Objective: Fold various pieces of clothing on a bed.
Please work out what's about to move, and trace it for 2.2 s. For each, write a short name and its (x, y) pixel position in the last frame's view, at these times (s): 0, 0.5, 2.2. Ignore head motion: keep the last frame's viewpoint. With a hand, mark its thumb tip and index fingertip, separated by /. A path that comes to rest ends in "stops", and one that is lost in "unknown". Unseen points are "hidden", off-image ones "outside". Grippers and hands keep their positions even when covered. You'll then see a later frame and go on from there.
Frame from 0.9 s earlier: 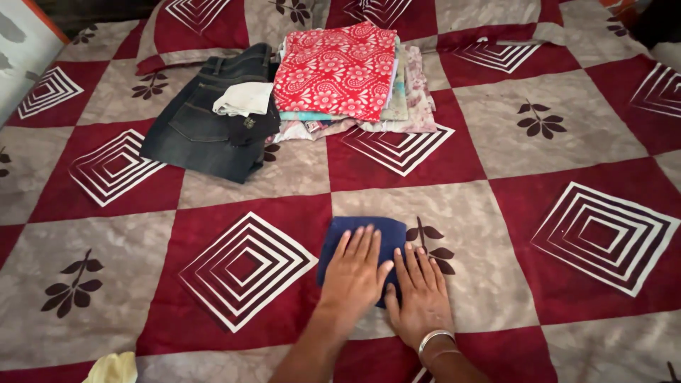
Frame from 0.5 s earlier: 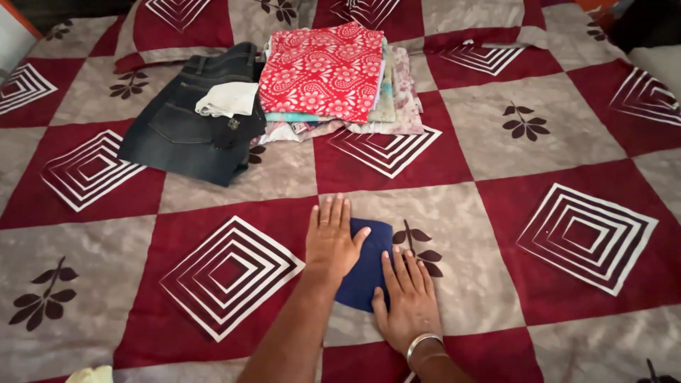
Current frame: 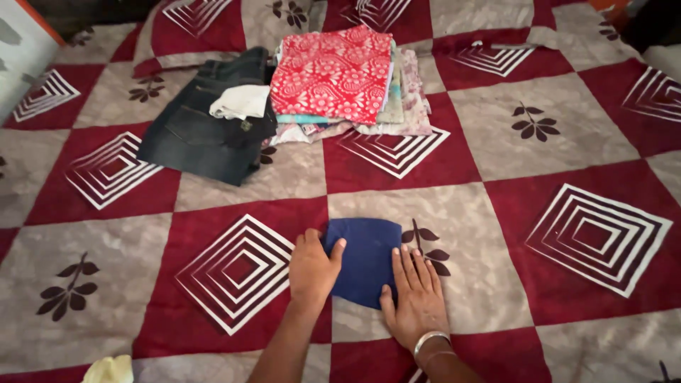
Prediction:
folded navy blue cloth: (363, 261) (297, 229) (236, 108)
left hand: (341, 239)/(317, 235) (293, 211)/(269, 207) unknown

